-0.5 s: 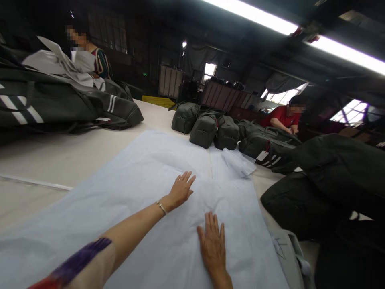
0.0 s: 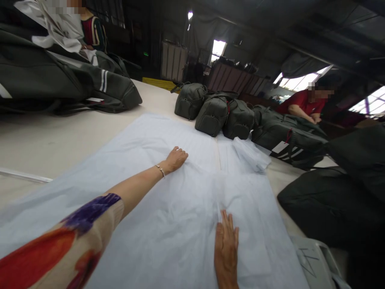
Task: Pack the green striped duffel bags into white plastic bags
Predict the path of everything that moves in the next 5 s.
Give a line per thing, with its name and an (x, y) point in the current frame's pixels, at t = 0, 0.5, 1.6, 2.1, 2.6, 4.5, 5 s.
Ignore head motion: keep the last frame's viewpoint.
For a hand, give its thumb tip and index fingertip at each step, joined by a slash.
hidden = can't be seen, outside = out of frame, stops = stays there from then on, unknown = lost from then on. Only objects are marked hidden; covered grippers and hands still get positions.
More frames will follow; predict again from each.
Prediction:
large white translucent plastic bag: (153, 213) (138, 206) (154, 198) (157, 198) (154, 197) (148, 195) (152, 190)
left hand: (183, 157)/(185, 161) (163, 156)/(164, 146) (179, 169)/(184, 167) (186, 166)/(188, 165) (191, 170)/(190, 161) (194, 171)/(192, 161) (196, 171)/(192, 161)
right hand: (219, 227)/(222, 213) (188, 197)/(198, 187) (181, 189)/(189, 180) (182, 190)/(189, 180) (191, 186)/(190, 182) (240, 197)/(246, 208) (195, 155)/(200, 158)

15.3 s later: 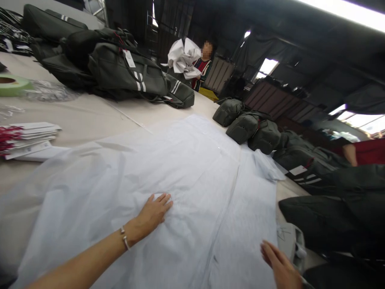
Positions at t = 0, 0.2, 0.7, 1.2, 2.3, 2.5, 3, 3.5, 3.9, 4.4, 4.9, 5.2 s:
large white translucent plastic bag: (153, 197) (153, 191) (160, 189) (161, 185) (152, 187) (146, 191) (143, 211) (132, 220) (140, 216) (136, 208) (152, 203) (152, 207)
left hand: (159, 218)/(173, 204) (160, 217)/(174, 205) (160, 215)/(174, 207) (162, 217)/(174, 207) (158, 220)/(169, 208) (145, 208)/(156, 196) (38, 218)/(39, 207) (24, 207)/(39, 201) (94, 246)/(112, 233) (126, 269)/(137, 267) (125, 264)/(135, 256) (123, 269)/(134, 256)
right hand: (261, 242)/(259, 236) (208, 186)/(211, 180) (198, 181)/(204, 182) (195, 171)/(202, 165) outside/(173, 287) outside outside outside outside outside (305, 269)/(307, 276) (304, 268)/(309, 277)

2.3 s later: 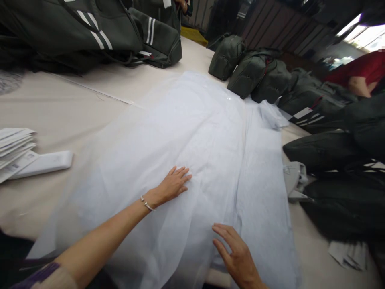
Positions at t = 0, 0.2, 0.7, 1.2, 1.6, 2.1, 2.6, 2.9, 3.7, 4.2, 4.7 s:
large white translucent plastic bag: (168, 165) (166, 171) (170, 187) (163, 197) (166, 190) (163, 187) (172, 176) (173, 179) (177, 187) (170, 185) (173, 180)
left hand: (185, 189)/(191, 177) (171, 184)/(177, 173) (75, 221)/(68, 213) (52, 219)/(64, 209) (142, 226)/(152, 213) (175, 228)/(181, 223) (169, 222)/(173, 214) (169, 225)/(172, 215) (175, 233)/(183, 224) (177, 231)/(183, 226) (178, 237)/(184, 226)
right hand: (218, 239)/(214, 228) (224, 250)/(223, 256) (206, 273)/(205, 279) (217, 279)/(220, 279) (211, 280)/(219, 284) (286, 246)/(280, 243) (302, 188)/(302, 191) (301, 187)/(303, 191) (239, 194)/(236, 193) (198, 185)/(204, 181) (184, 175)/(190, 161)

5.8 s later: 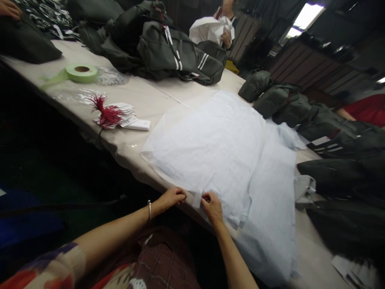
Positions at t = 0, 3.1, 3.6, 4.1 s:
large white translucent plastic bag: (208, 153) hidden (207, 155) (224, 158)

